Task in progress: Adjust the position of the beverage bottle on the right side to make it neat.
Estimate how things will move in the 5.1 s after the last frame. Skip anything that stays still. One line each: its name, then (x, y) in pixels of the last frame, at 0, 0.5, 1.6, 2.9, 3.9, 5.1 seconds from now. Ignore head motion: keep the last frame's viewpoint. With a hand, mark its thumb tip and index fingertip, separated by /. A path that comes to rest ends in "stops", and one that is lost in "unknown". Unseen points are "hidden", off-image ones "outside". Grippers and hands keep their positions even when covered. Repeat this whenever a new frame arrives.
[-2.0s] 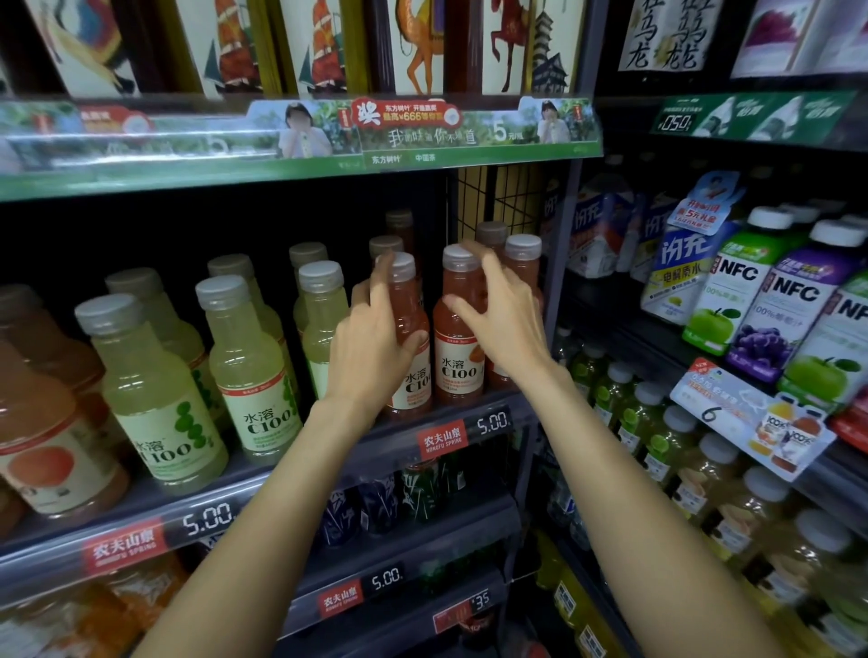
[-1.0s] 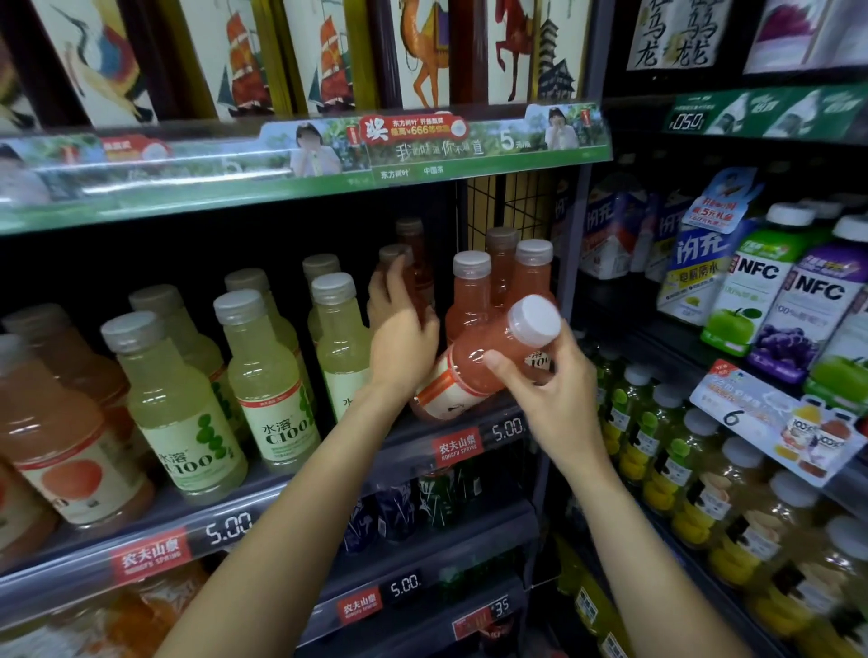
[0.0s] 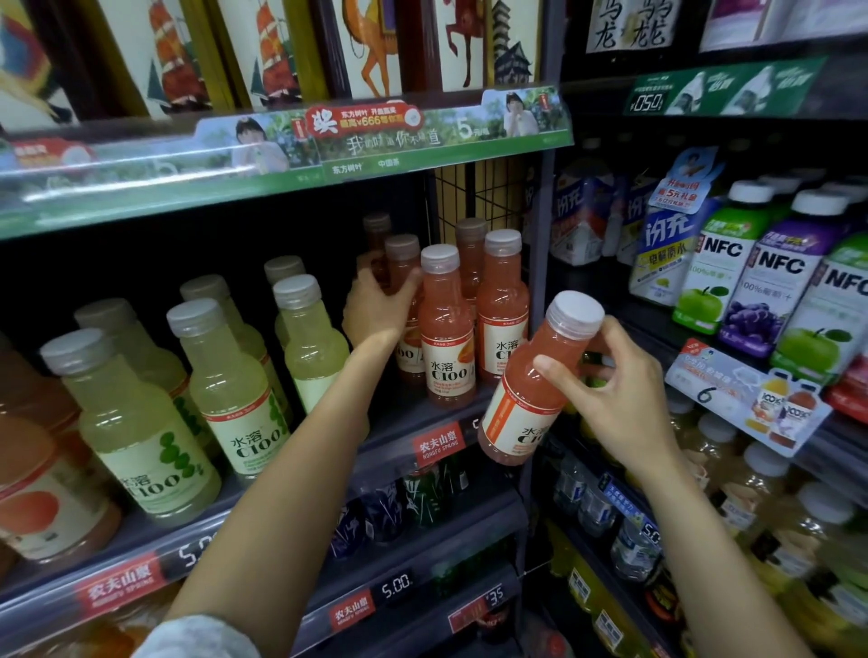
red C100 juice bottle: (537, 381) (531, 382) (412, 409) (445, 359) (517, 365) (511, 364)
red C100 juice bottle: (377, 251) (377, 251) (377, 251) (377, 251) (383, 283) (377, 304)
green C100 juice bottle: (316, 353) (316, 353) (316, 353) (307, 355) (303, 367) (303, 367)
left hand: (415, 268)/(378, 259) (409, 268)/(384, 255) (451, 438)/(403, 355) (340, 382)/(326, 327) (398, 305)/(369, 282) (405, 342)/(344, 299)
right hand: (542, 357)/(561, 326) (527, 352)/(549, 323) (390, 372)/(410, 329) (416, 409)/(462, 347) (489, 419)/(534, 352) (481, 418)/(529, 352)

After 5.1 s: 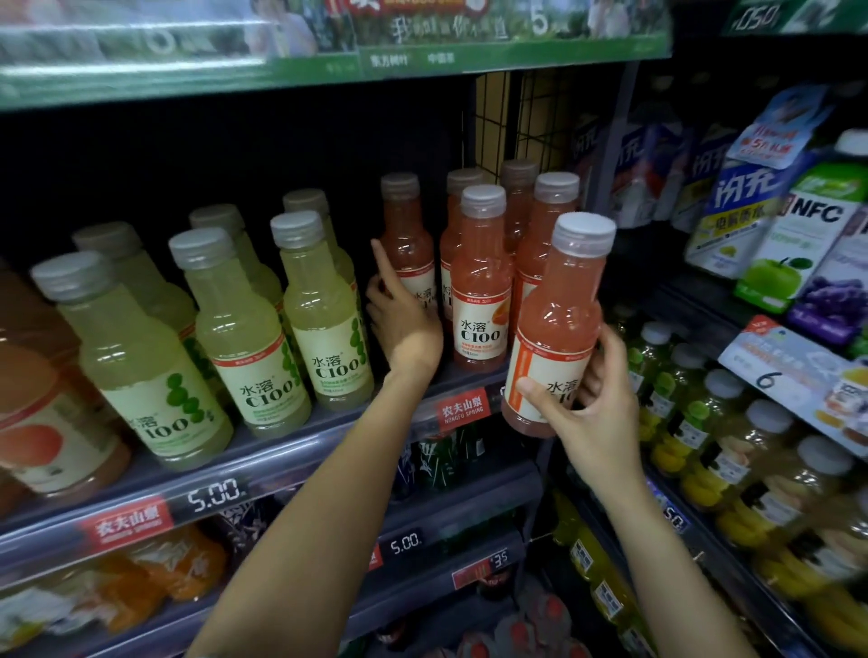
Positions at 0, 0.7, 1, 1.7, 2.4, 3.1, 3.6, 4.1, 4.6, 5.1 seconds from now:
red C100 juice bottle: (555, 328) (530, 318) (533, 316) (417, 288) (418, 293) (413, 296) (413, 296) (413, 296) (416, 288) (421, 288)
red C100 juice bottle: (406, 251) (406, 254) (403, 255) (387, 238) stops
left hand: (431, 298)/(369, 245) (421, 296)/(375, 240) (420, 289)/(369, 240) (435, 293)/(387, 227) (424, 279)/(378, 217) (314, 245)/(277, 217) (330, 234)/(296, 223) (328, 241)/(298, 203) (474, 294)/(366, 255) (475, 300)/(389, 251)
right hand: (518, 385)/(580, 316) (490, 372)/(551, 304) (491, 373)/(553, 304) (406, 345)/(450, 284) (427, 314)/(455, 263) (394, 322)/(447, 260) (395, 317)/(446, 264) (399, 313)/(448, 258) (508, 328)/(513, 290) (505, 339)/(516, 303)

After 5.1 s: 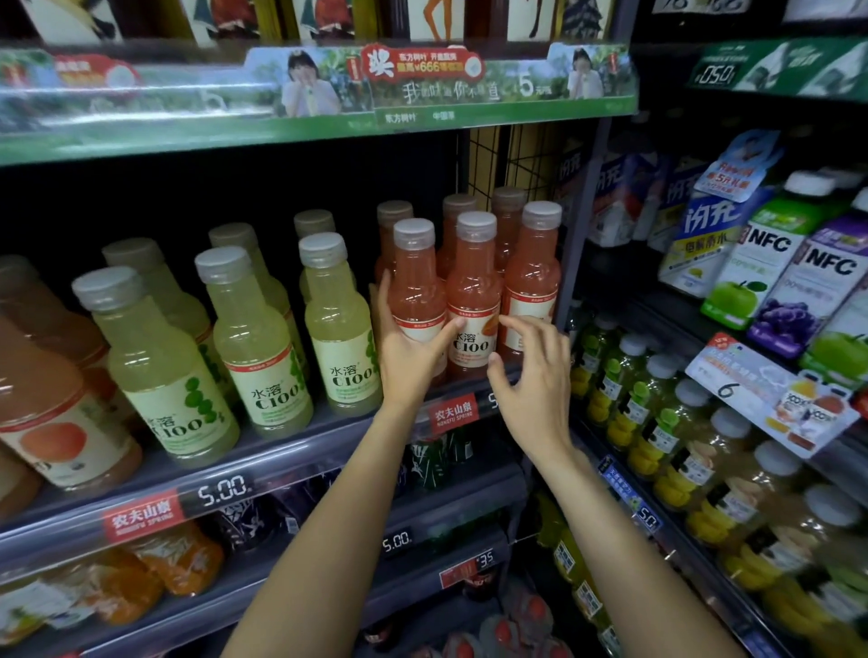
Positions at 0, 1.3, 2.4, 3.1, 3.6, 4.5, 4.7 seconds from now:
red C100 juice bottle: (418, 301) (431, 296) (442, 313) stops
green C100 juice bottle: (163, 373) (163, 373) (173, 369) (210, 354) (214, 354) (237, 359) (237, 359)
green C100 bottle with red-striped label: (259, 346) (259, 346) (259, 346) (273, 341) (263, 341) (188, 363) (188, 363)
green C100 juice bottle: (342, 327) (342, 327) (315, 333) (322, 330) (311, 332) (235, 354) (235, 354)
orange C100 juice bottle: (47, 407) (47, 407) (47, 407) (47, 407) (47, 407) (25, 399) (41, 397)
left hand: (468, 314)/(389, 268) (467, 310)/(384, 276) (195, 369)/(117, 320) (236, 355)/(164, 307) (227, 361)/(149, 322) outside outside
right hand: (494, 350)/(504, 318) (488, 326)/(519, 289) (302, 343)/(351, 267) (311, 339)/(353, 266) (315, 358)/(348, 296) outside outside/(5, 362)

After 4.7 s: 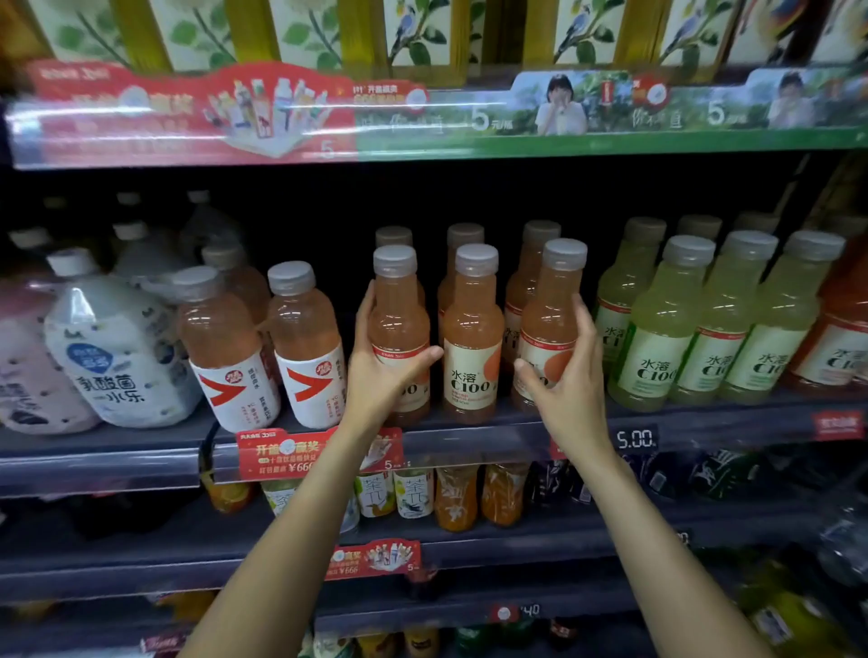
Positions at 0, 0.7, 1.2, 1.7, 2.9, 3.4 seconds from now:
orange C100 juice bottle: (399, 334) (426, 333) (433, 332) stops
orange C100 juice bottle: (472, 335) (487, 333) stops
vitamin water bottle with white label: (224, 353) (224, 353) (224, 353) (224, 353) (266, 344) (268, 345)
vitamin water bottle with white label: (306, 347) (306, 347) (306, 347) (306, 347) (335, 339) (330, 342)
vitamin water bottle with white label: (244, 292) (244, 292) (244, 292) (244, 292) (258, 276) (258, 274)
left hand: (442, 351)/(376, 288) (463, 351)/(401, 294) (476, 348)/(394, 294) (219, 373)/(147, 328) (289, 354)/(239, 298) (287, 354)/(239, 297)
right hand: (520, 358)/(575, 296) (530, 358)/(577, 293) (533, 358)/(578, 300) (343, 402)/(360, 333) (302, 381)/(351, 311) (301, 383)/(341, 316)

